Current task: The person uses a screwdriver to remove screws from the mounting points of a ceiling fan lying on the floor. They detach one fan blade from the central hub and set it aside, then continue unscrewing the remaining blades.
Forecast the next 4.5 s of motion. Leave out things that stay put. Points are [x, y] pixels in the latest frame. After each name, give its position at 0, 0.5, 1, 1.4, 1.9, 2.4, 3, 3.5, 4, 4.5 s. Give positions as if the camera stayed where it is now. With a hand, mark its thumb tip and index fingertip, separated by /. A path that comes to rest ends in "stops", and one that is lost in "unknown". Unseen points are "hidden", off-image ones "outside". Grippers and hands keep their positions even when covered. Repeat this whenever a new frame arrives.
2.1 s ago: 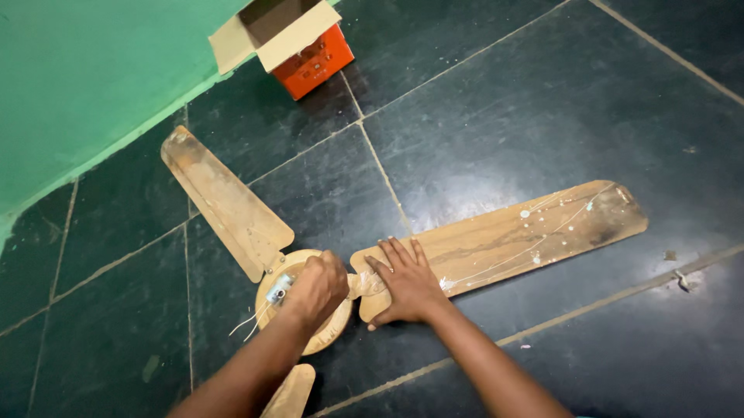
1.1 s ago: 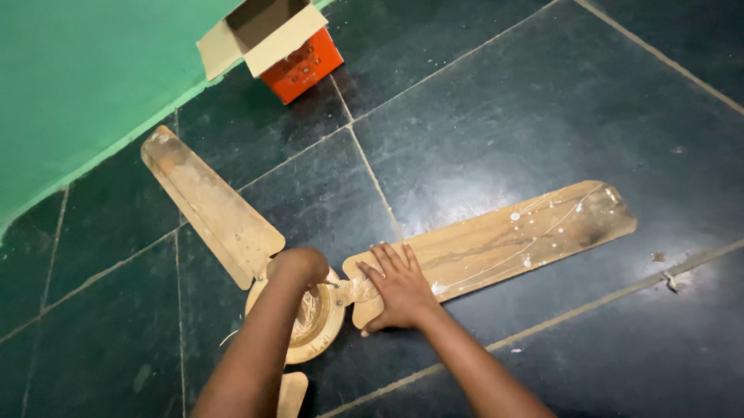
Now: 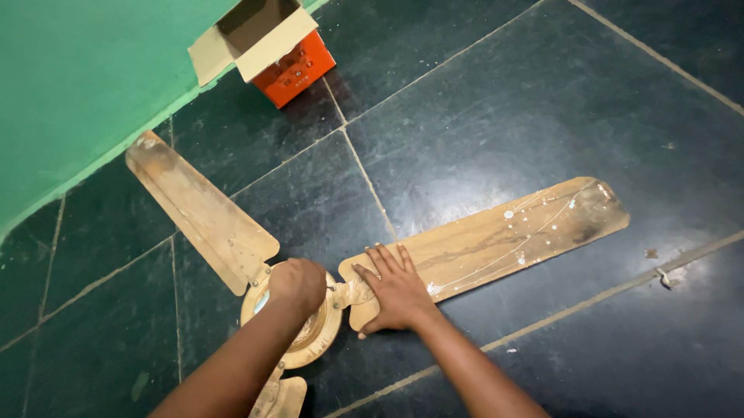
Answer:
yellow-handled screwdriver: [329, 287] [321, 290] [347, 260] [284, 346] [308, 332] [315, 343] [303, 338] [304, 336] [303, 336] [310, 335]
left hand: [313, 279]/[311, 279] [305, 285]/[307, 273] [339, 263]/[326, 279] [286, 364]/[291, 377] [313, 350]/[325, 342] [316, 353]/[313, 351] [304, 351]/[291, 342] [305, 347]/[289, 339] [304, 346]/[286, 339] [312, 348]/[303, 341]
right hand: [363, 339]/[355, 263] [364, 338]/[355, 263] [364, 339]/[355, 264] [358, 348]/[354, 268] [332, 319]/[326, 305] [342, 342]/[333, 323] [320, 315]/[327, 305] [319, 310]/[332, 303] [322, 310]/[318, 303] [319, 309]/[328, 302]

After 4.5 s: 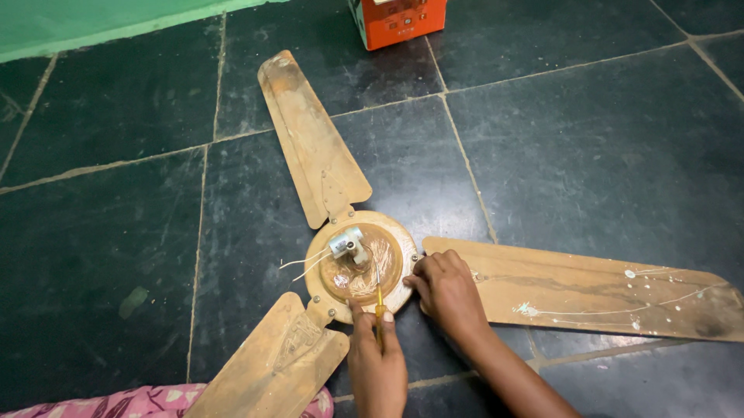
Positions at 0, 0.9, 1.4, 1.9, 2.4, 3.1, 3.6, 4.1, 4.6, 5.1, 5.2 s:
yellow-handled screwdriver: [380, 304] [382, 307] [382, 309] [381, 307] [382, 307] [387, 311] [453, 268] [430, 265] [426, 262] stops
left hand: [386, 318]/[363, 307] [389, 316]/[352, 302] [391, 319]/[383, 322] [389, 318]/[377, 320] [389, 317]/[381, 323] [387, 312]/[402, 309] [422, 349]/[375, 309] stops
right hand: [407, 279]/[419, 274] [417, 283]/[405, 270] [411, 291]/[404, 272] [413, 292]/[405, 272] [415, 284]/[410, 275] [391, 313]/[376, 311] [462, 269]/[462, 260] [438, 263]/[438, 257] [432, 264]/[432, 258] [429, 267]/[446, 248] [431, 266]/[441, 251]

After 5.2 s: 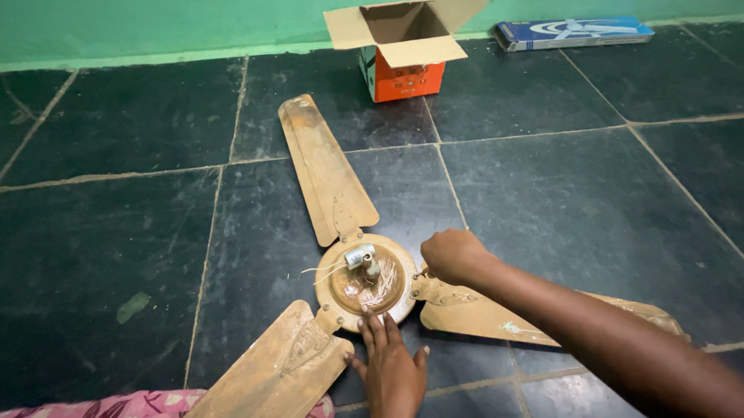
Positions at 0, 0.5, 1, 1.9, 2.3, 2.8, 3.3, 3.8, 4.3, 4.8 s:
yellow-handled screwdriver: [423, 272] [421, 271] [419, 271] [423, 270] [425, 270] [422, 268] [420, 266] [416, 265] [455, 260] [463, 265]
left hand: [424, 350]/[381, 317] [423, 351]/[379, 317] [421, 347]/[379, 314] [414, 342]/[376, 308] [415, 341]/[378, 309] [414, 342]/[377, 309] [415, 341]/[376, 308] [415, 340]/[377, 308] [416, 340]/[377, 307] [400, 324]/[392, 304]
right hand: [432, 276]/[440, 264] [422, 275]/[427, 271] [427, 273]/[435, 267] [422, 264]/[427, 262] [428, 266]/[443, 262] [410, 267]/[415, 268] [418, 265]/[420, 248] [421, 253]/[421, 251] [466, 266]/[461, 252] [480, 278]/[473, 270]

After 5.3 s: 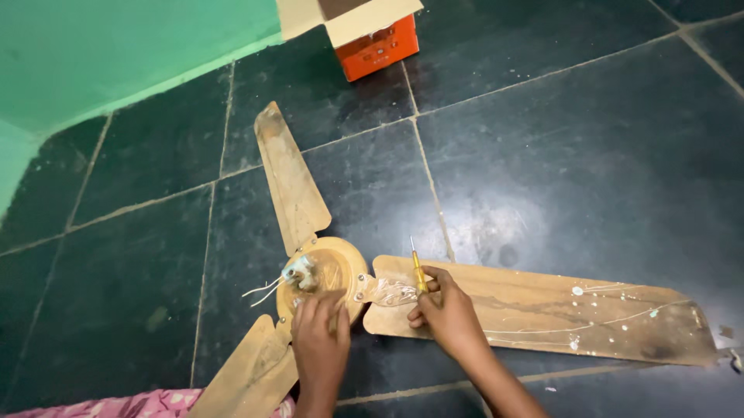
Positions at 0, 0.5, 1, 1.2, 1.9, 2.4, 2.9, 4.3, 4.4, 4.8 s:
yellow-handled screwdriver: [418, 272] [473, 255] [490, 255] [490, 256] [488, 245] stops
tan fan blade with white spots: [532, 310] [558, 308] [550, 306] [548, 308] [582, 300] [590, 305] [597, 308] [590, 313] stops
left hand: [345, 308]/[342, 295] [363, 280]/[365, 267] [364, 281]/[366, 269] [364, 280]/[365, 270] [365, 279]/[362, 271] [365, 276]/[364, 267] [365, 275]/[364, 271] [364, 278]/[364, 275] [368, 275]/[365, 274] [364, 259]/[351, 268]
right hand: [423, 296]/[423, 272] [471, 278]/[476, 271] [493, 268]/[499, 260] [490, 266]/[498, 257] [496, 254]/[498, 245] [497, 258]/[500, 248] [499, 256]/[499, 251] stops

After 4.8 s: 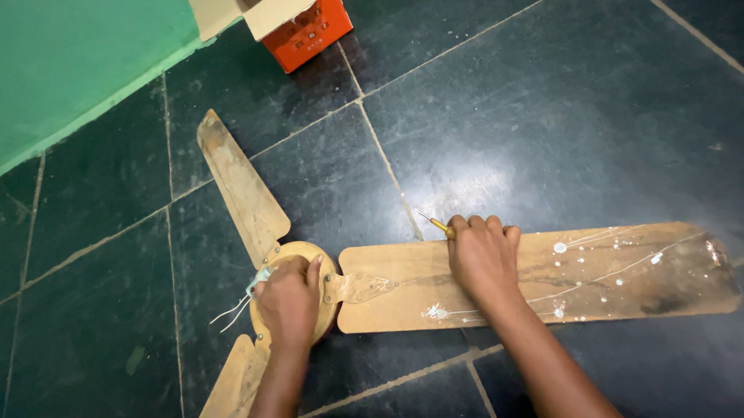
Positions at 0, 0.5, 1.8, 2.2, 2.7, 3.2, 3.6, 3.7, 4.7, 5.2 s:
yellow-handled screwdriver: [443, 228] [439, 228] [440, 227] [436, 231] [427, 237] [434, 237] [434, 231] [434, 230] [497, 213] [492, 212]
tan fan blade with white spots: [538, 279] [539, 278] [541, 278] [540, 279] [556, 286] [521, 277] [526, 273] [531, 273] [563, 279] [562, 281]
left hand: [319, 262]/[308, 273] [327, 282]/[321, 276] [329, 281]/[328, 273] [330, 282]/[325, 276] [330, 280]/[329, 275] [327, 277]/[327, 275] [326, 267]/[317, 283] [326, 267]/[318, 282] [366, 271]/[359, 269] [385, 277]/[380, 271]
right hand: [454, 235]/[455, 231] [452, 237]/[449, 227] [449, 237]/[450, 229] [446, 243]/[446, 232] [441, 249]/[441, 236] [436, 249]/[444, 241] [434, 244]/[443, 234] [436, 243]/[444, 233] [491, 223]/[504, 224] [490, 224]/[501, 217]

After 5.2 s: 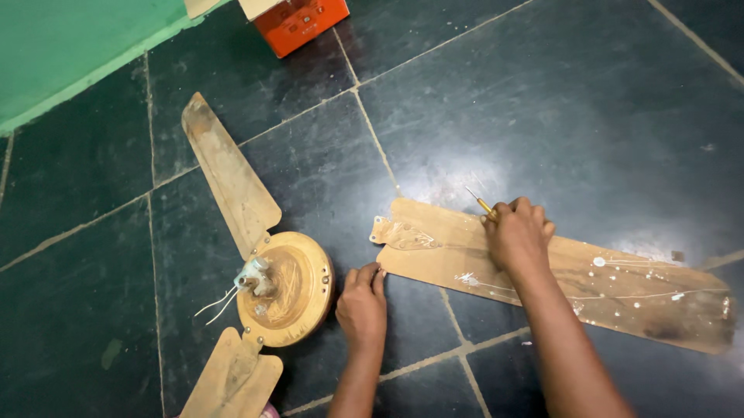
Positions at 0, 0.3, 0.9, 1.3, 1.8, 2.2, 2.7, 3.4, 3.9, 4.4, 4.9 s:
yellow-handled screwdriver: [486, 208] [488, 197] [384, 257] [357, 280] [342, 296] [335, 303] [336, 312] [316, 341] [322, 323] [327, 322] [321, 339]
tan fan blade with white spots: [552, 275] [556, 274] [540, 266] stops
small dark screw: [381, 269] [380, 296] stops
left hand: [381, 272]/[376, 267] [382, 288]/[371, 269] [304, 375]/[275, 352] [319, 367]/[276, 343] [348, 371]/[292, 334] [335, 372]/[297, 333] [333, 368]/[292, 336] [338, 365]/[297, 333] stops
right hand: [485, 219]/[494, 212] [486, 207]/[495, 198] [381, 266]/[389, 253] [365, 291]/[363, 275] [352, 303]/[360, 291] [348, 315]/[345, 299] [341, 325]/[336, 305] [323, 354]/[313, 333] [332, 341]/[325, 315] [334, 337]/[324, 312] [334, 356]/[325, 331]

